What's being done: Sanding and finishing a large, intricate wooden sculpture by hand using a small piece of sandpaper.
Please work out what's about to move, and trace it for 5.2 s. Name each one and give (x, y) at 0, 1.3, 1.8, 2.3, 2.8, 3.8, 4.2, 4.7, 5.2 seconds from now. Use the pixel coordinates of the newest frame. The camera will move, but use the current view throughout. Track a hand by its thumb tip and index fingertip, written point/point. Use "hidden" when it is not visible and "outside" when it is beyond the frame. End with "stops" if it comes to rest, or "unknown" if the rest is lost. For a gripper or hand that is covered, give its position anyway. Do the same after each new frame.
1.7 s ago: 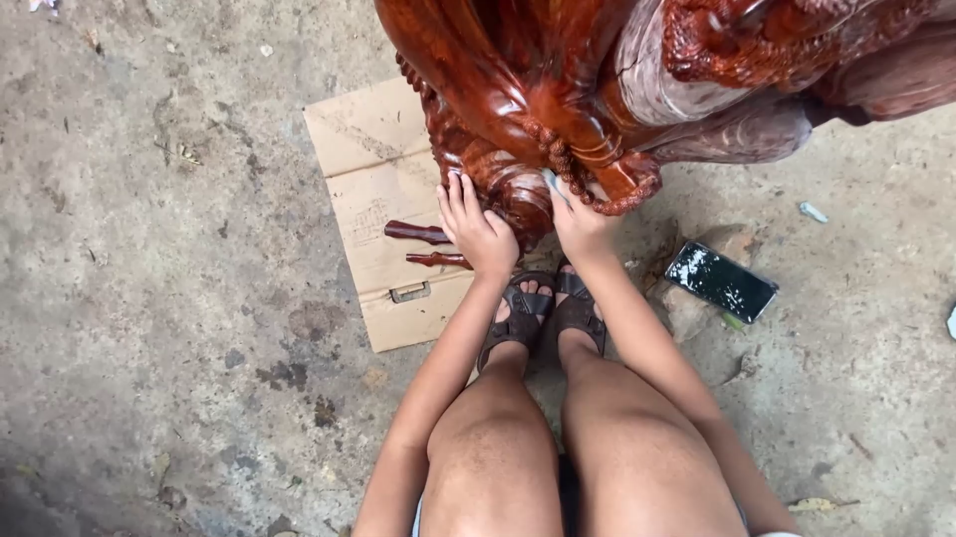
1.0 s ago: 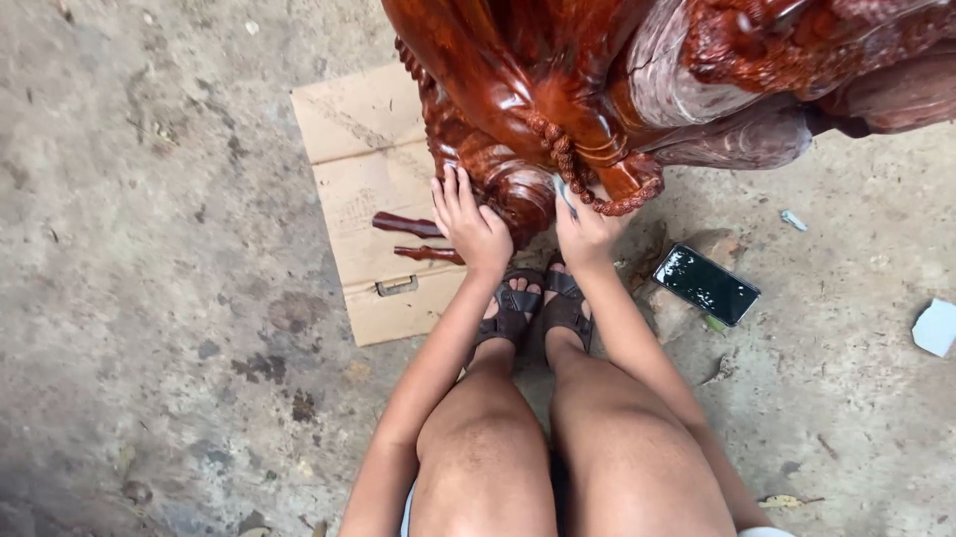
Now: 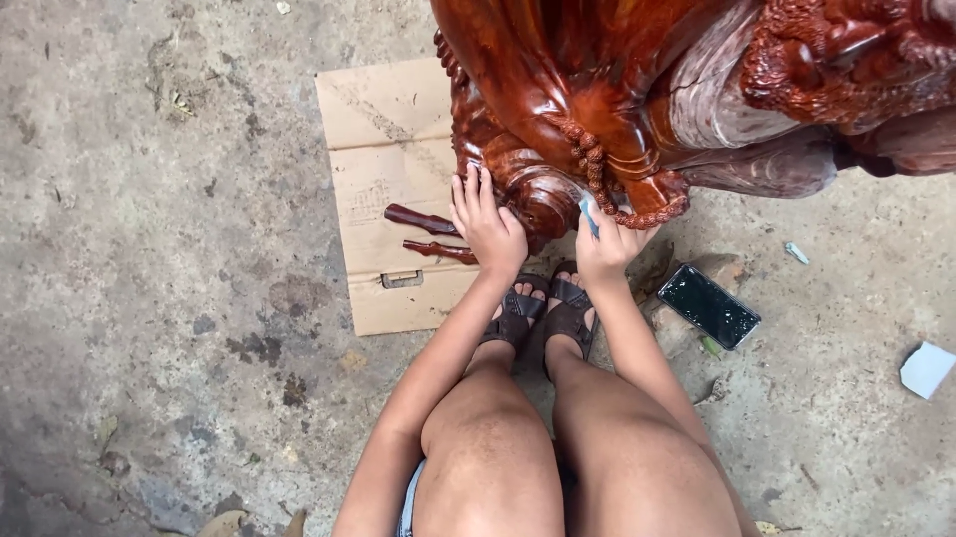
small folded blue-white sandpaper: (589, 212) (580, 209) (559, 190) (556, 195) (568, 202) (546, 180) (553, 192) (571, 211) (571, 217)
right hand: (591, 194)/(587, 207) (601, 223)/(591, 205) (574, 203)/(561, 176) (573, 211)/(563, 187) (588, 220)/(576, 196) (554, 196)/(546, 170) (565, 204)/(558, 182) (584, 226)/(577, 198) (577, 234)/(576, 206)

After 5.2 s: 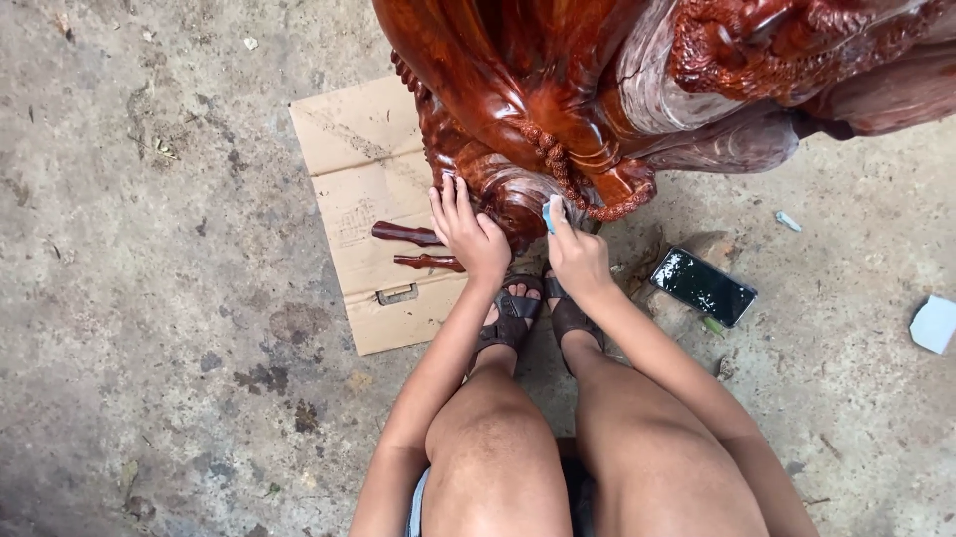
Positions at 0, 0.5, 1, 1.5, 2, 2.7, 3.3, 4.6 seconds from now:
small folded blue-white sandpaper: (550, 215) (577, 211) (593, 217) hidden hidden (572, 206) (561, 201) (587, 220)
right hand: (558, 231)/(553, 203) (594, 226)/(581, 210) (607, 221)/(601, 225) (604, 194)/(593, 191) (607, 178)/(610, 169) (584, 214)/(570, 210) (567, 185)/(552, 186) (586, 205)/(583, 208)

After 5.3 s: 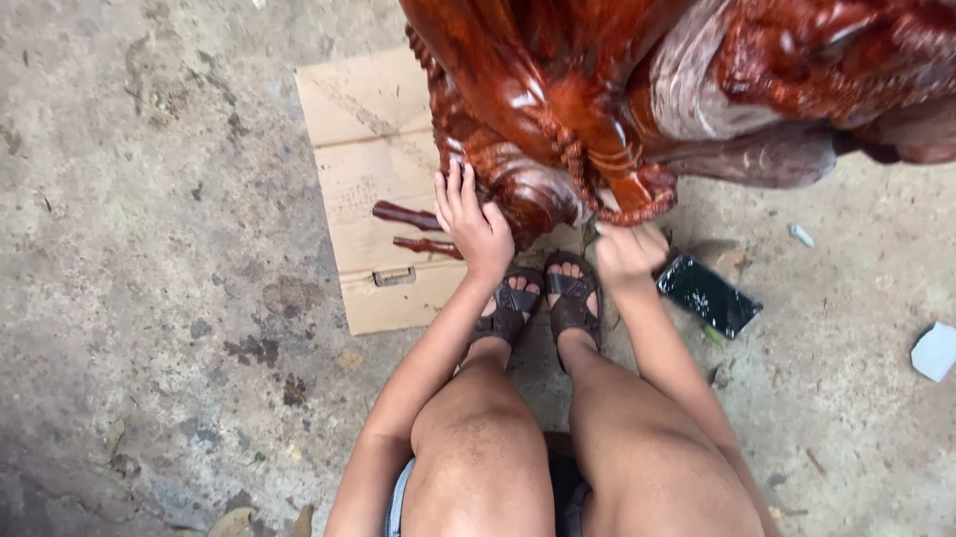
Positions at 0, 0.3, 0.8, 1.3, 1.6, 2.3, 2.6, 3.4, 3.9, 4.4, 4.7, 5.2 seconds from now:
small folded blue-white sandpaper: (597, 227) (581, 223) (585, 218) (590, 214) (609, 223) (582, 211) (587, 214) (598, 222) (616, 247) (565, 221) (564, 222) (563, 231)
right hand: (603, 223)/(592, 224) (595, 235)/(586, 245) (610, 201)/(611, 197) (590, 200)/(592, 209) (604, 195)/(609, 204) (586, 188)/(594, 187) (604, 201)/(613, 200) (612, 208)/(604, 205) (620, 242)/(616, 236) (568, 215)/(567, 211) (573, 218)/(569, 205) (561, 228)/(559, 223)

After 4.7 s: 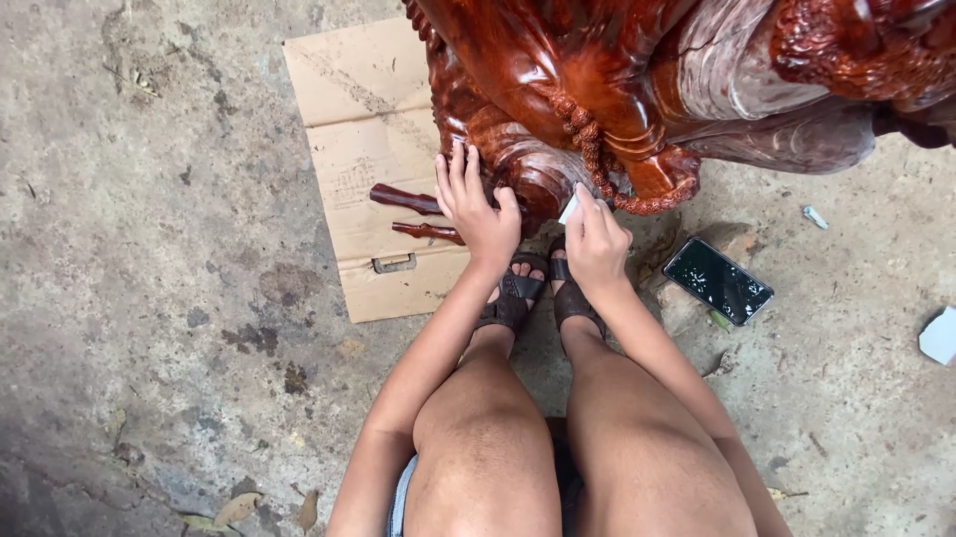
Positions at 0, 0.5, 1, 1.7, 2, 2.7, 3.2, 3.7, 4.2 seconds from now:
small folded blue-white sandpaper: (572, 206) (570, 215) (571, 206) (575, 211) (570, 212) (569, 202) (568, 225) (577, 207) (573, 197)
right hand: (581, 202)/(578, 188) (568, 212)/(566, 207) (571, 204)/(568, 191) (582, 210)/(581, 200) (573, 215)/(570, 210) (574, 206)/(570, 194) (565, 220)/(563, 217) (578, 206)/(579, 203) (569, 197)/(569, 186)

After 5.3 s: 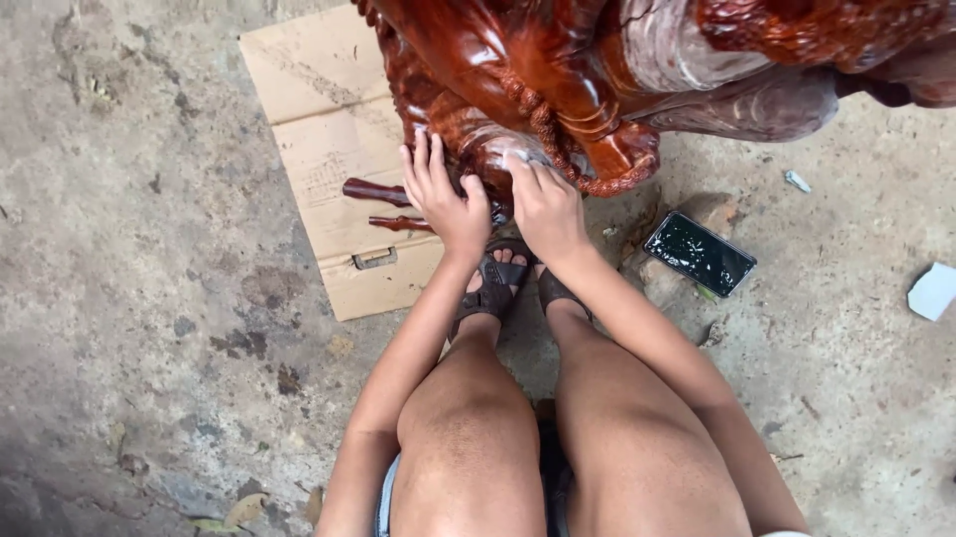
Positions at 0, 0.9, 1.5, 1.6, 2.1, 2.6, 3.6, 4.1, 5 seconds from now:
small folded blue-white sandpaper: (517, 158) (520, 174) (523, 174) (520, 177) (541, 209) (536, 206) (533, 213) (533, 185) (539, 201)
right hand: (514, 173)/(508, 159) (521, 189)/(512, 174) (523, 186)/(512, 172) (520, 187)/(508, 175) (542, 208)/(537, 201) (536, 202)/(532, 199) (534, 209)/(528, 205) (531, 187)/(528, 181) (534, 198)/(530, 197)

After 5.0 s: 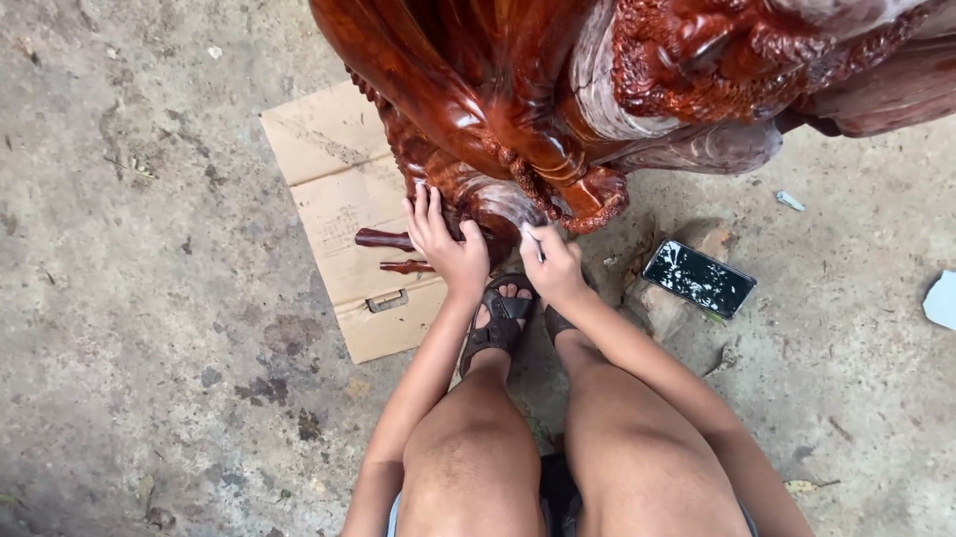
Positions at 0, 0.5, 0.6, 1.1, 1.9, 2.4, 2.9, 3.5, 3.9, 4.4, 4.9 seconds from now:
small folded blue-white sandpaper: (532, 239) (526, 225) (534, 233) (546, 232) (535, 217) (528, 209) (526, 207) (542, 236) (539, 232) (526, 246) (505, 229)
right hand: (527, 236)/(523, 235) (521, 227)/(520, 227) (528, 230)/(524, 229) (541, 230)/(538, 226) (530, 214)/(528, 208) (525, 213)/(523, 208) (522, 209)/(518, 199) (540, 232)/(538, 233) (536, 231)/(531, 227) (524, 240)/(520, 239) (499, 230)/(510, 236)

